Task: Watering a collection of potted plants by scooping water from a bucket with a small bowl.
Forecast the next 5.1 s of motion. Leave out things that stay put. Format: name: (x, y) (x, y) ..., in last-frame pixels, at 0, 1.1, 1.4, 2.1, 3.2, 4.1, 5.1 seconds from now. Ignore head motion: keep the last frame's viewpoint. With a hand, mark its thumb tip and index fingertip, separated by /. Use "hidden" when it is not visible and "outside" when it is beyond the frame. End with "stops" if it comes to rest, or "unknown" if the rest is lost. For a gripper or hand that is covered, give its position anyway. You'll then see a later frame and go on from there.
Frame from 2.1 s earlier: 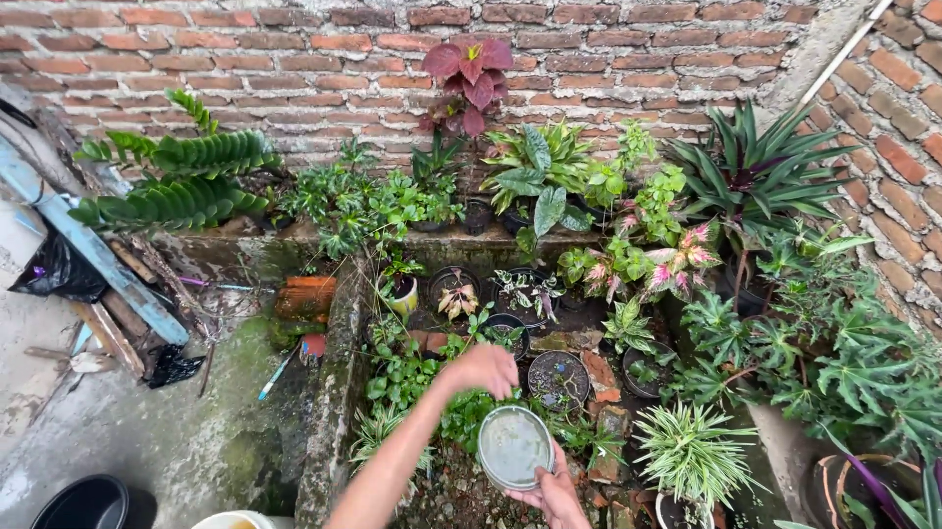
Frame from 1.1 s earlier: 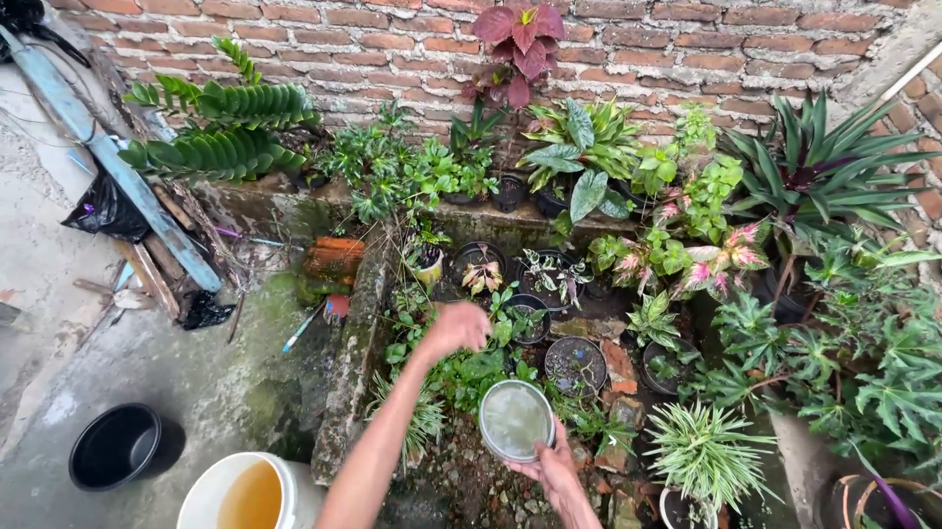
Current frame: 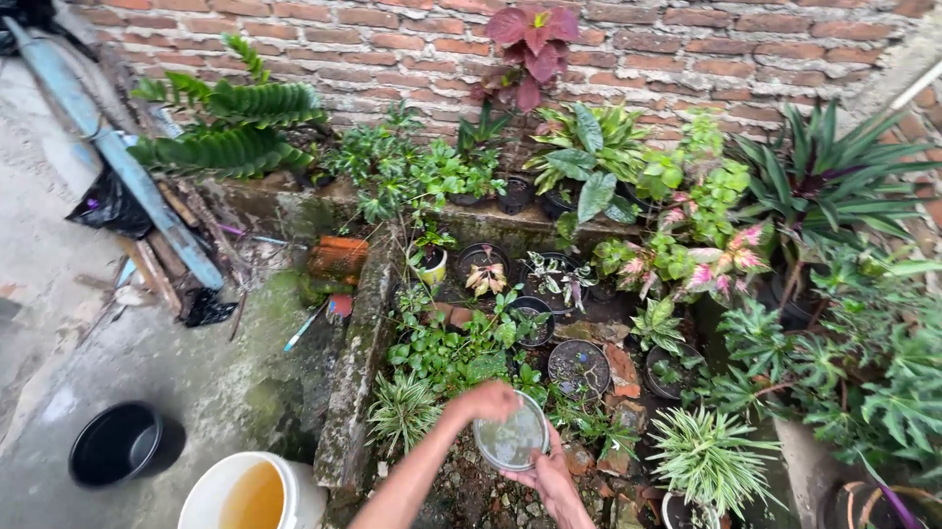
small clear plastic bowl: (511, 433) (581, 451) (571, 447) (586, 442) (619, 444) (634, 458) (621, 464)
left hand: (509, 418)/(508, 419) (594, 426)/(593, 431) (571, 473)/(566, 474) (645, 329)/(650, 330) (712, 232)/(714, 234) (802, 224)/(799, 225) (716, 344)/(714, 352)
right hand: (530, 456)/(544, 422) (598, 478)/(614, 448) (591, 478)/(607, 452) (602, 474)/(619, 446) (634, 480)/(658, 455) (648, 494)/(671, 470) (636, 497)/(657, 472)

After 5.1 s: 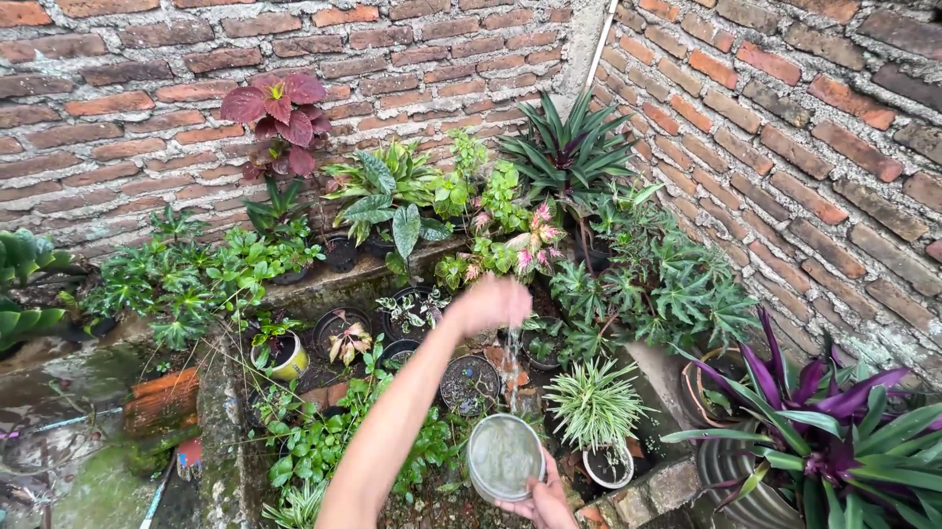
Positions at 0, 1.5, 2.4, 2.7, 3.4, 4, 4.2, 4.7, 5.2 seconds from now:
small clear plastic bowl: (506, 458) (508, 462) (508, 460) (508, 469) (484, 511) (481, 516) (493, 502) (491, 518) (498, 503)
left hand: (511, 323)/(511, 331) (514, 347)/(512, 331) (499, 269)/(489, 249) (500, 375)/(507, 376) (485, 513)/(479, 485) (459, 459)/(464, 463) (412, 323)/(392, 306) outside (419, 351)/(405, 331)
right hand: (527, 482)/(537, 448) (530, 487)/(540, 453) (530, 487)/(541, 452) (531, 497)/(543, 461) (509, 526)/(514, 492) outside/(510, 497) outside/(523, 489) outside/(525, 499) outside/(528, 488)

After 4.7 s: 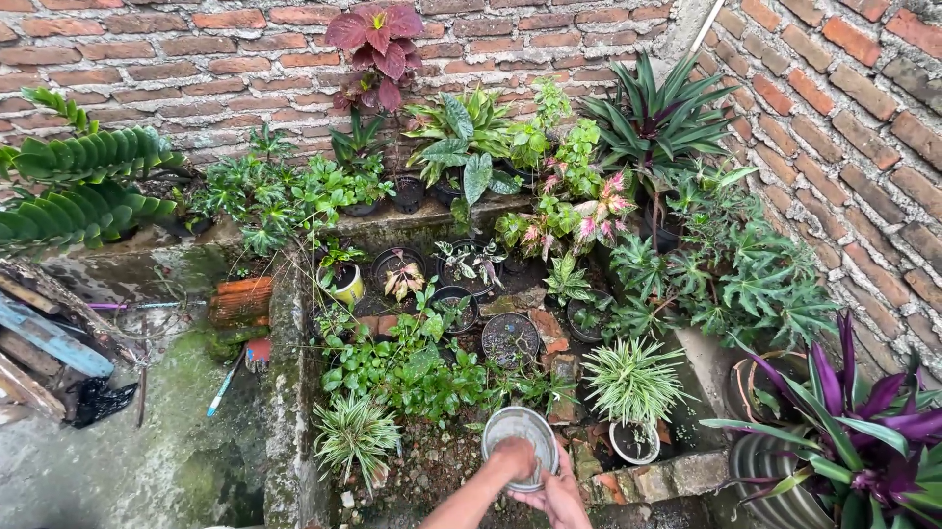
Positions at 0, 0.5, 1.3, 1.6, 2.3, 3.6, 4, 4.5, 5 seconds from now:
small clear plastic bowl: (520, 447) (528, 437) (512, 442) (522, 430) (499, 434) (441, 442) (451, 427) (444, 443) (465, 424)
left hand: (530, 468)/(519, 471) (485, 278)/(474, 259) (518, 405)/(514, 417) (471, 311)/(463, 294) (511, 437)/(507, 445) (448, 433)/(450, 439) (385, 350)/(389, 347) (458, 459)/(456, 462) (399, 303)/(410, 300)
right hand: (538, 474)/(554, 439) (547, 464)/(558, 430) (533, 467)/(544, 433) (543, 455)/(554, 422) (517, 457)/(529, 425) (463, 457)/(472, 425) (474, 447)/(479, 412) (465, 462)/(474, 429) (488, 443)/(493, 409)

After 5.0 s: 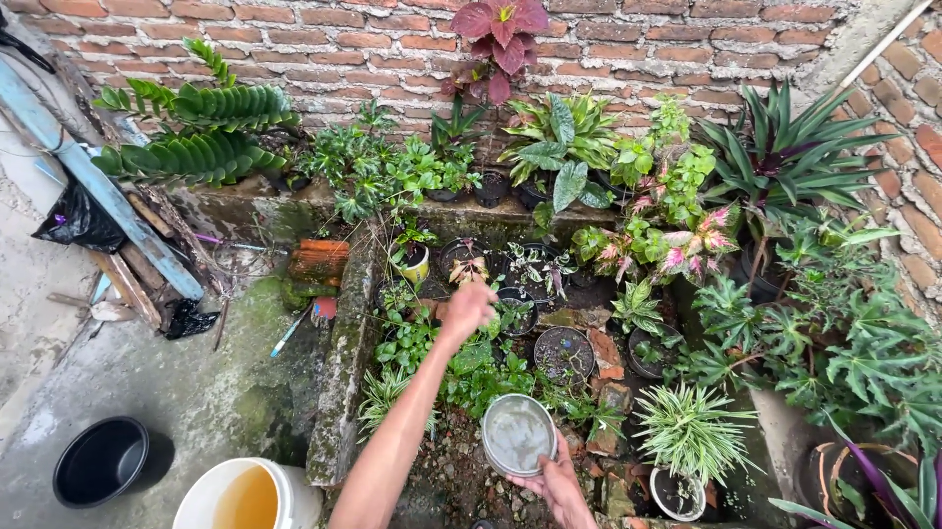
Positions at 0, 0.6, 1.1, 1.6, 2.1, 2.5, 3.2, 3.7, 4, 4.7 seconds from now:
small clear plastic bowl: (518, 435) (532, 443) (592, 450) (609, 468) (638, 473) (643, 470) (649, 472) (649, 467) (627, 475) (645, 473)
left hand: (485, 303)/(496, 301) (544, 463)/(540, 467) (688, 233)/(692, 231) (602, 498)/(594, 496) (861, 183)/(857, 170) (671, 478)/(660, 478) (862, 204)/(862, 214) (652, 475)/(647, 467) (652, 473)/(646, 478) (685, 469)/(688, 471)
right hand: (538, 461)/(549, 427) (548, 469)/(562, 440) (608, 482)/(630, 458) (620, 501)/(640, 476) (651, 511)/(675, 490) (654, 502)/(679, 485) (662, 507)/(686, 487) (659, 504)/(683, 485) (645, 509)/(668, 489) (659, 505)/(685, 490)

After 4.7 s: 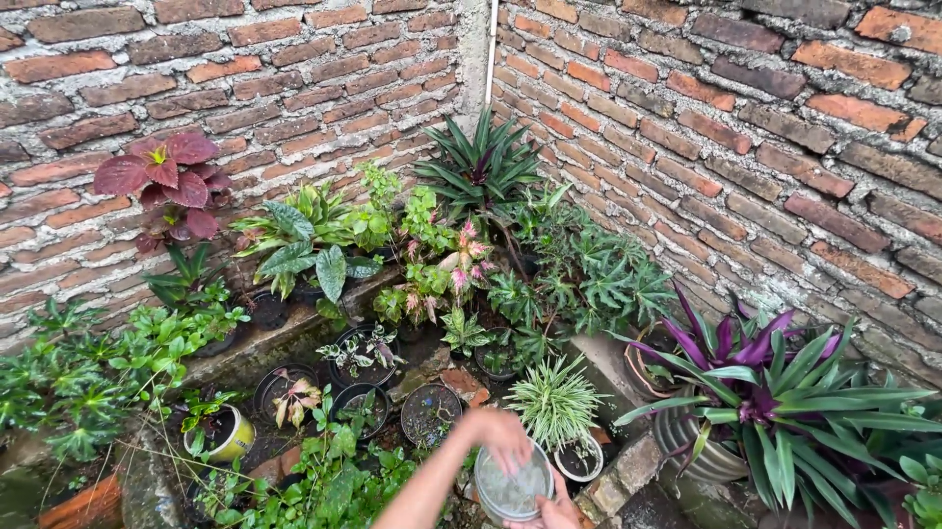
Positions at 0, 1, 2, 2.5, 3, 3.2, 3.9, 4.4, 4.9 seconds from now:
small clear plastic bowl: (514, 480) (520, 462) (535, 486) (505, 506) (513, 478) (515, 472) (498, 491) (490, 475) outside
left hand: (517, 465)/(524, 462) (530, 401)/(526, 409) (554, 296)/(553, 292) (516, 514)/(512, 518) (462, 280)/(467, 269) (491, 365)/(500, 357) (496, 423)/(487, 438) (445, 393)/(427, 375) outside
right hand: (536, 500)/(548, 468) (542, 486)/(554, 452) (558, 511)/(571, 477) (531, 527)/(539, 495) (536, 504)/(548, 466) (537, 498)/(549, 461) (523, 513)/(530, 478) (514, 497)/(521, 459) outside

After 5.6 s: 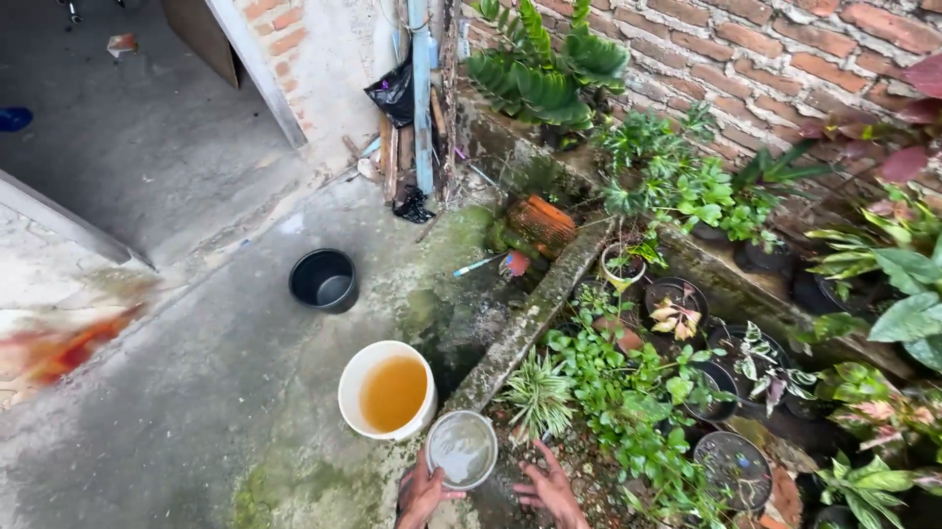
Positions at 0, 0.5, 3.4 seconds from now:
small clear plastic bowl: (461, 450) (386, 404) (489, 408)
left hand: (439, 465)/(431, 444) (374, 419)/(358, 402) (486, 447)/(486, 413)
right hand: (524, 462)/(537, 435) (511, 451)/(519, 435) (569, 473)/(572, 478)

